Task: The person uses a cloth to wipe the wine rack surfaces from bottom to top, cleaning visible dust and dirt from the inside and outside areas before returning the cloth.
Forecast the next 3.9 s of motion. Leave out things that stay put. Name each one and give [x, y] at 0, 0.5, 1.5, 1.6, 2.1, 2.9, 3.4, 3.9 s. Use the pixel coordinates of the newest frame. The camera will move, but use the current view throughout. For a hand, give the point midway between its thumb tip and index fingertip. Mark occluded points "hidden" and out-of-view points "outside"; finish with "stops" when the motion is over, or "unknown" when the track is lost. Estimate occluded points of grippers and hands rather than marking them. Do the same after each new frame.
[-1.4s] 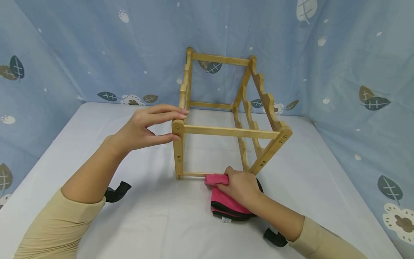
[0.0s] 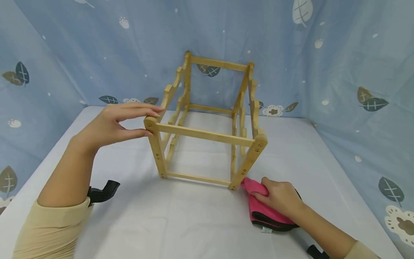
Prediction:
wooden wine rack: [207, 124] [204, 126] [198, 125] [199, 126] [209, 127] [220, 121] [214, 114] [212, 111]
pink cloth with black trim: [269, 207] [290, 195] [297, 184] [297, 184] [298, 184] [302, 185] [303, 186] [305, 187]
left hand: [149, 127] [189, 131] [254, 143] [254, 144] [249, 160] [189, 135] [157, 112] [152, 106]
right hand: [260, 196] [284, 182] [292, 168] [292, 168] [293, 169] [296, 169] [297, 169] [300, 170]

